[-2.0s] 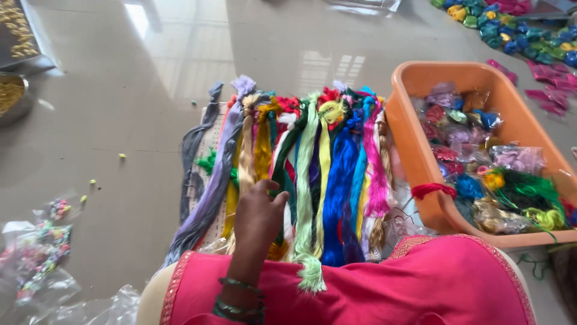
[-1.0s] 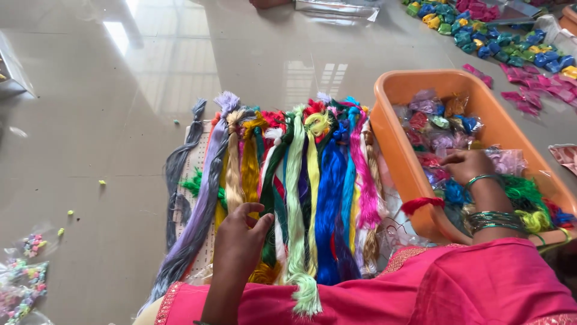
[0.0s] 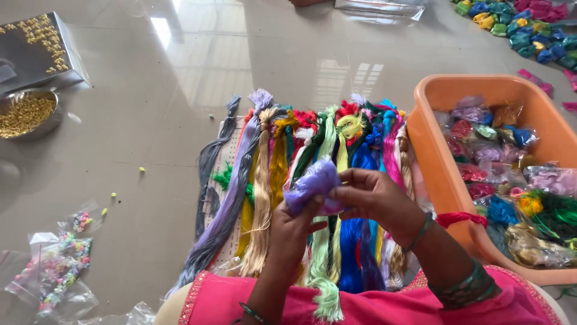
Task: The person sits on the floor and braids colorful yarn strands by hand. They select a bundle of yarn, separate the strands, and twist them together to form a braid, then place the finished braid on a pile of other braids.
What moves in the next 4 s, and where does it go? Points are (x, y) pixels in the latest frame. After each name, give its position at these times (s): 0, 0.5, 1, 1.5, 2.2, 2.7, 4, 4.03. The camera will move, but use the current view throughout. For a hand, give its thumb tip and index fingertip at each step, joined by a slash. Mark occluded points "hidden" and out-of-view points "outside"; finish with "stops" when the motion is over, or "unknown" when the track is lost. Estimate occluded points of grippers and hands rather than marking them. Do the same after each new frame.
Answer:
purple yarn bundle: (315, 186) (332, 186) (322, 200) (332, 201) (330, 198) (327, 211) (405, 222) (405, 223)
small clear plastic wrapper: (315, 184) (331, 186) (318, 198) (330, 200) (324, 192) (324, 207) outside outside
left hand: (317, 198)/(321, 193) (331, 212)/(314, 177) (314, 205)/(309, 181) (333, 212)/(328, 206) (296, 191)/(301, 191) (289, 196)/(290, 195) outside outside
right hand: (339, 190)/(331, 184) (345, 196)/(334, 176) (362, 193)/(352, 186) (344, 212)/(340, 191) (358, 194)/(341, 190) (357, 204)/(349, 200) (379, 173)/(367, 182) (378, 173)/(366, 181)

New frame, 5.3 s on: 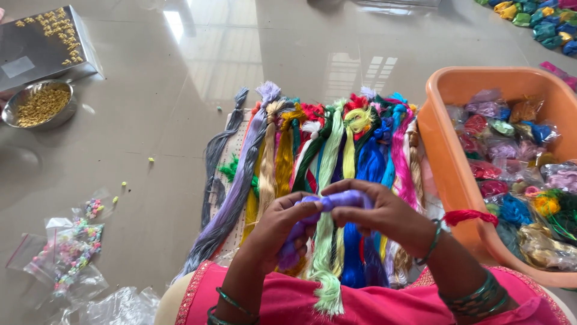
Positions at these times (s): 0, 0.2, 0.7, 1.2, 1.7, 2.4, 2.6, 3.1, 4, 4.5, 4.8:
purple yarn bundle: (323, 204) (320, 188) (312, 196) (321, 185) (328, 185) (333, 209) (332, 206) (322, 201) (324, 207) (318, 215) (321, 200)
left hand: (315, 206)/(320, 207) (311, 207)/(310, 184) (296, 202)/(292, 173) (298, 191)/(296, 167) (306, 186)/(301, 172) (310, 195)/(310, 200) (307, 193)/(307, 198) (302, 194)/(302, 208) (313, 199)/(307, 200) (310, 195)/(313, 197) (319, 199)/(309, 195)
right hand: (337, 213)/(327, 196) (351, 195)/(336, 177) (346, 216)/(331, 200) (338, 197)/(326, 178) (335, 198)/(332, 175) (351, 175)/(329, 176) (353, 175)/(330, 179) (347, 183)/(332, 192) (321, 215)/(316, 192) (326, 203)/(320, 197) (332, 198)/(328, 186)

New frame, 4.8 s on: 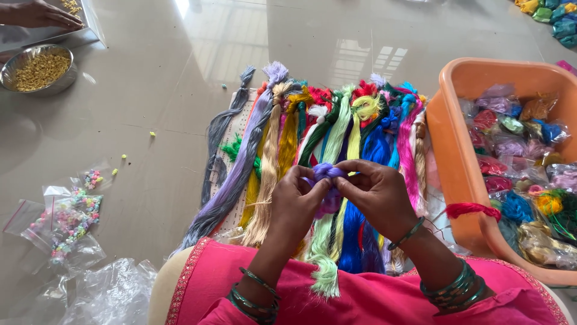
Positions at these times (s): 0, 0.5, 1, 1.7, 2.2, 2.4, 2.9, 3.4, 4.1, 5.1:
purple yarn bundle: (327, 183) (331, 197) (317, 183) (322, 197) (318, 192) (314, 190) (328, 177) (337, 179) (351, 211) (335, 192)
left hand: (326, 182)/(316, 178) (316, 178)/(318, 181) (321, 183)/(310, 187) (320, 174)/(314, 183) (314, 174)/(311, 180) (306, 169)/(308, 176) (311, 167)/(317, 173) (331, 185)/(326, 167) (331, 193)/(339, 190) (322, 178)/(324, 178)
right hand: (339, 181)/(335, 169) (345, 175)/(334, 175) (326, 195)/(324, 180) (331, 193)/(330, 184) (323, 194)/(331, 188) (322, 197)/(327, 186) (330, 200)/(337, 181) (358, 188)/(349, 176) (366, 200)/(351, 190) (342, 219)/(338, 181)

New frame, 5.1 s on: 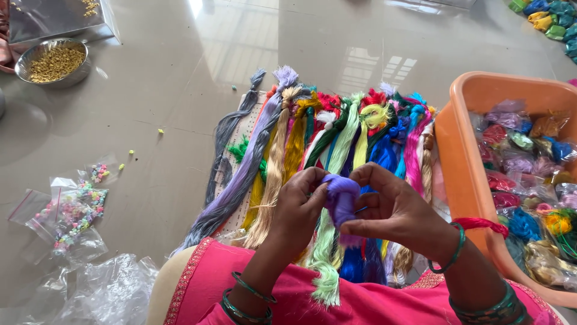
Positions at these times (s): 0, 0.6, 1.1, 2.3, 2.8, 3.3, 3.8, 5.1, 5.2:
purple yarn bundle: (342, 199) (339, 193) (338, 184) (344, 183) (347, 185) (351, 193) (356, 196) (345, 196) (345, 196)
left hand: (330, 184)/(331, 184) (327, 183)/(330, 178) (332, 188)/(329, 183) (342, 198)/(334, 188) (337, 195)/(330, 178) (341, 200)/(343, 179) (339, 203)/(339, 196) (327, 192)/(337, 191) (327, 192)/(335, 189)
right hand: (349, 227)/(346, 188) (334, 214)/(351, 198) (346, 207)/(350, 184) (350, 213)/(349, 199) (354, 210)/(352, 184) (357, 205)/(354, 178) (353, 200)/(355, 181) (349, 208)/(341, 191) (349, 206)/(343, 189)

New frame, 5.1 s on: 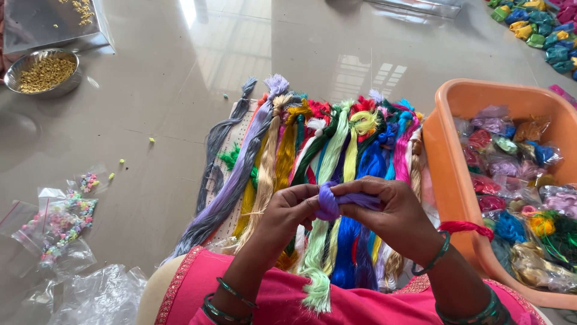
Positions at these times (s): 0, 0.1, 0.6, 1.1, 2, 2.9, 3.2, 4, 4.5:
purple yarn bundle: (336, 200) (336, 200) (331, 199) (334, 200) (331, 198) (325, 187) (349, 195) (384, 172) (316, 221)
left hand: (318, 196)/(328, 195) (318, 196)/(327, 193) (316, 195)/(325, 191) (327, 205)/(328, 195) (319, 192)/(320, 192) (315, 186)/(327, 194) (336, 216)/(343, 216) (322, 205)/(323, 180) (320, 207)/(317, 203)
right hand: (340, 211)/(332, 195) (340, 209)/(333, 193) (341, 209)/(332, 192) (340, 209)/(336, 178) (343, 205)/(348, 191) (341, 192)/(327, 181) (379, 170)/(367, 159) (450, 149)/(444, 139) (352, 218)/(348, 193)

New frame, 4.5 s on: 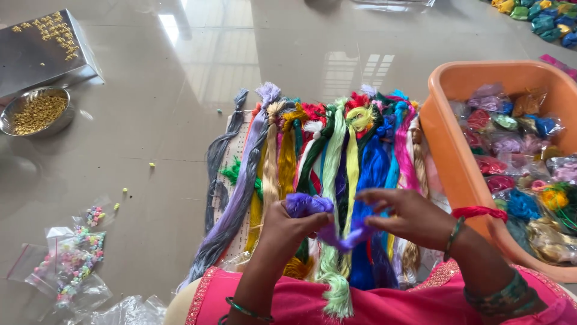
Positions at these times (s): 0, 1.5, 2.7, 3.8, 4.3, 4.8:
purple yarn bundle: (326, 230) (333, 215) (324, 233) (329, 228) (331, 229) (333, 232)
left hand: (329, 216)/(325, 212) (330, 212)/(322, 199) (324, 211)/(317, 218) (340, 208)/(329, 193) (329, 209)/(323, 200) (330, 207)/(327, 214)
right hand: (362, 223)/(354, 197) (334, 224)/(343, 196) (333, 227)/(334, 206) (341, 220)/(339, 196) (345, 214)/(342, 194) (348, 214)/(338, 200)

